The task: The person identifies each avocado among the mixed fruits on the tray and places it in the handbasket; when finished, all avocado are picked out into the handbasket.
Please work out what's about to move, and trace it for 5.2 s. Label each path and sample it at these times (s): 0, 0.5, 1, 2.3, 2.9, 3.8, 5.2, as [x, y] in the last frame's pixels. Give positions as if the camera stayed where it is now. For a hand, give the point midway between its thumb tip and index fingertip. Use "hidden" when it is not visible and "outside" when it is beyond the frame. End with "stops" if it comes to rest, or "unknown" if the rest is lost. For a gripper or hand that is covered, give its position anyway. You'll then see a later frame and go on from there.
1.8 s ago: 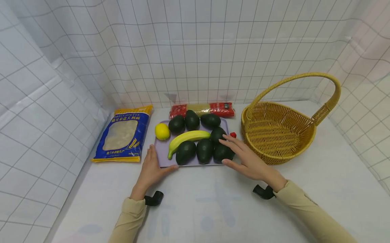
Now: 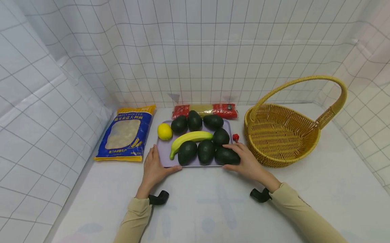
dark green avocado: [227, 156] [226, 156] [227, 159] [248, 147] [279, 130] [270, 121] [264, 119]
right hand: [217, 157] [215, 156] [216, 159] [237, 149] [270, 127] [257, 118] [256, 119]

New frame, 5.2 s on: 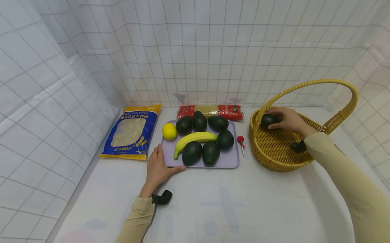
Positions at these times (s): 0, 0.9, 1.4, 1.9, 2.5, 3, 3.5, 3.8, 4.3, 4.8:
right hand: [262, 121] [264, 121] [266, 131] [270, 139] [245, 150] [223, 143] [216, 138] [215, 136] [214, 139] [216, 143]

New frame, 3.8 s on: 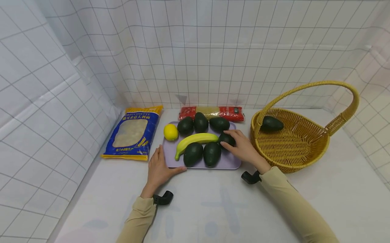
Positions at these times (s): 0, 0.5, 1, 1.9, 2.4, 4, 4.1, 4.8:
dark green avocado: [227, 141] [227, 142] [228, 146] [229, 151] [233, 149] [286, 126] [291, 124] [283, 126]
right hand: [216, 137] [215, 140] [217, 144] [217, 151] [222, 149] [284, 125] [289, 121] [276, 120]

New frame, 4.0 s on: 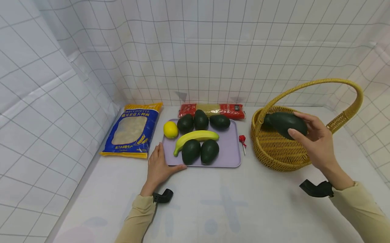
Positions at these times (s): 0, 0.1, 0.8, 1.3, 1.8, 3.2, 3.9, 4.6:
dark green avocado: [288, 125] [293, 122] [284, 125] [271, 130] [269, 132] [265, 135] stops
right hand: [286, 124] [290, 120] [277, 118] [266, 125] [265, 126] [263, 131] [275, 129] [234, 147]

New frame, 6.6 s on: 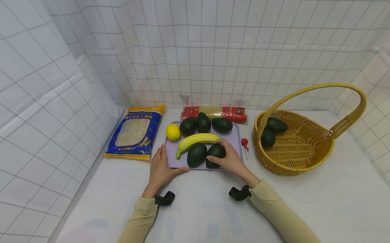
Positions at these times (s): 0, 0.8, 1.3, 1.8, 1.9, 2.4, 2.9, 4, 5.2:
dark green avocado: [215, 155] [219, 156] [223, 154] [234, 152] [236, 153] [258, 149] [275, 146] [301, 139] [304, 117]
right hand: [204, 150] [208, 152] [216, 149] [228, 147] [231, 148] [254, 144] [276, 142] [305, 133] [299, 111]

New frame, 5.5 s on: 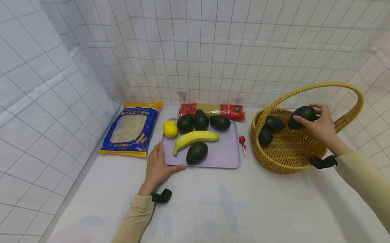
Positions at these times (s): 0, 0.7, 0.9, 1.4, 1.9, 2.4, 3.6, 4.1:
dark green avocado: [302, 117] [294, 128] [293, 128] stops
right hand: [297, 111] [282, 125] [281, 126] [280, 127] [282, 128] [289, 128] [198, 159] [184, 155]

